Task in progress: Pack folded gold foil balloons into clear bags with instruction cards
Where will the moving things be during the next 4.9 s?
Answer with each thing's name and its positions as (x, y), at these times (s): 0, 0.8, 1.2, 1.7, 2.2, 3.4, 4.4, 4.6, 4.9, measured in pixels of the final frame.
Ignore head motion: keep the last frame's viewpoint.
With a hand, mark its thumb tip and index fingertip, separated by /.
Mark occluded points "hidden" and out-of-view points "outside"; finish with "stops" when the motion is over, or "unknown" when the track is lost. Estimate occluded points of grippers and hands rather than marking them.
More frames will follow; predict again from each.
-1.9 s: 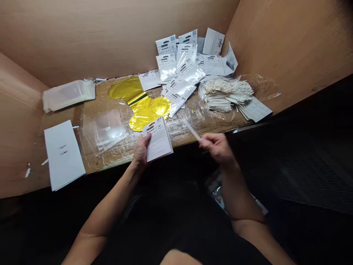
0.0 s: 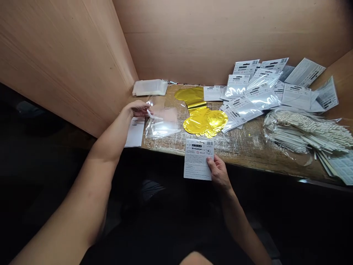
white folded instruction card: (199, 159) (185, 167) (189, 165) (188, 166) (188, 164) (197, 149) (203, 132) stops
clear plastic bag: (159, 116) (175, 148) (181, 147) (183, 145) (186, 153) (197, 147) (203, 132) stops
left hand: (149, 103)/(145, 101) (179, 134)/(174, 137) (181, 140)/(178, 142) (185, 153)/(180, 143) (183, 154)/(177, 140) (193, 157)/(188, 148) (200, 144)/(199, 142) (197, 146)/(200, 145) unknown
right hand: (207, 156)/(201, 152) (192, 160)/(187, 162) (194, 158)/(190, 162) (195, 163)/(195, 158) (196, 163)/(198, 152) (203, 160)/(203, 169) (199, 155)/(195, 154) (199, 153)/(195, 152) (217, 150)/(211, 155)

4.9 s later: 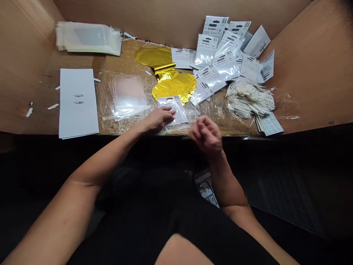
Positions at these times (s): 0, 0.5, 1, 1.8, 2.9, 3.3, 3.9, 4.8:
white folded instruction card: (174, 111) (174, 114) (174, 120) (237, 39) hidden hidden hidden hidden
clear plastic bag: (174, 111) (174, 114) (174, 120) (237, 39) hidden hidden hidden hidden
gold foil balloon: (167, 74) (167, 74) (167, 74) (167, 74) (164, 82) (163, 82) (163, 95) (157, 119)
right hand: (192, 127)/(185, 133) (175, 135)/(174, 140) (179, 131)/(180, 134) (193, 82)/(196, 85) (172, 107)/(172, 111) (169, 107)/(168, 104) (175, 107)/(175, 113) (167, 138)/(163, 137)

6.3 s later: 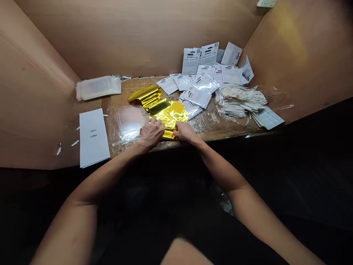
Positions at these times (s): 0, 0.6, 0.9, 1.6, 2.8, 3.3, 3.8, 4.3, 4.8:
gold foil balloon: (165, 130) (169, 136) (174, 147) (168, 147) (153, 149) (150, 143) hidden hidden hidden
white folded instruction card: (93, 136) (93, 136) (93, 136) (93, 136) (65, 134) (130, 117) (169, 162) (173, 156) (190, 129)
left hand: (163, 130)/(162, 130) (169, 132)/(171, 132) (167, 140)/(171, 142) (161, 142)/(161, 144) (76, 140)/(72, 144) (143, 134)/(138, 133) unknown
right hand: (176, 131)/(175, 129) (168, 134)/(169, 132) (172, 132)/(177, 134) (171, 140)/(172, 142) (153, 143)/(157, 146) (152, 135)/(156, 135) (167, 145)/(177, 150) (172, 144)/(171, 150) (203, 118)/(201, 117)

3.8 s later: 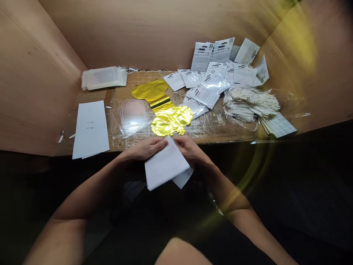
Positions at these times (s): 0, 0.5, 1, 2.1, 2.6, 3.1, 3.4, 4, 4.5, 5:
white folded instruction card: (167, 164) (172, 158) (192, 131) (175, 132) (168, 132) (171, 136) (171, 141) (167, 151) (167, 151) (162, 128)
clear plastic bag: (134, 116) (134, 116) (134, 116) (134, 116) (134, 116) (134, 116) (134, 116) (129, 114) (104, 105) (156, 149)
right hand: (168, 144)/(177, 150) (173, 144)/(172, 149) (209, 119)/(207, 118) (189, 141)/(195, 151) (187, 141)/(190, 150) (185, 133)/(184, 144) (179, 139)/(175, 140) (176, 147)/(174, 145) (178, 147)/(176, 145) (172, 125)/(169, 122)

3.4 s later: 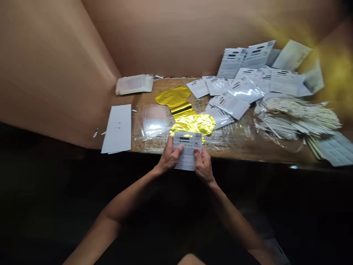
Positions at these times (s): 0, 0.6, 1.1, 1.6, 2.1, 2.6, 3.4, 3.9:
white folded instruction card: (187, 151) (184, 159) (186, 159) (181, 136) (185, 169) (186, 166) (182, 164) (183, 153)
clear plastic bag: (155, 121) (149, 118) (128, 108) (170, 155) (176, 149) (180, 149) (180, 159) (181, 152)
left hand: (178, 139)/(175, 138) (143, 118)/(135, 117) (120, 102)/(121, 101) (169, 140)/(171, 142) (177, 139)/(179, 142) (179, 152)/(176, 144) (179, 150)/(179, 145) (186, 160)/(181, 154)
right hand: (195, 147)/(191, 148) (191, 155)/(189, 152) (194, 156)/(191, 153) (189, 133)/(187, 130) (189, 162)/(186, 163) (194, 162)/(192, 158) unknown

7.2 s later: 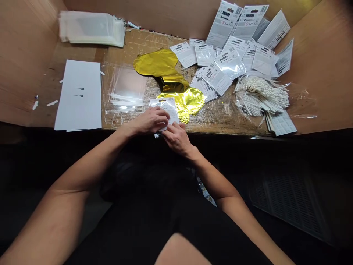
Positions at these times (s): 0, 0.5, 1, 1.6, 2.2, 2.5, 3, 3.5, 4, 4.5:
white folded instruction card: (165, 113) (163, 115) (159, 118) (249, 41) stops
clear plastic bag: (165, 113) (163, 115) (159, 118) (249, 41) stops
gold foil balloon: (171, 83) (171, 83) (171, 83) (171, 83) (163, 59) (174, 51) outside (167, 113) (174, 121) (183, 114)
left hand: (166, 125)/(166, 128) (162, 143)/(163, 131) (157, 127)/(163, 125) (149, 95)/(150, 93) (154, 68)/(148, 66) unknown
right hand: (160, 135)/(162, 138) (188, 144)/(190, 135) (168, 128)/(170, 125) (185, 58)/(192, 65) (178, 45)/(184, 52) (185, 22)/(192, 30) outside (177, 129)/(173, 129) (180, 132)/(180, 128) (182, 112)/(185, 113)

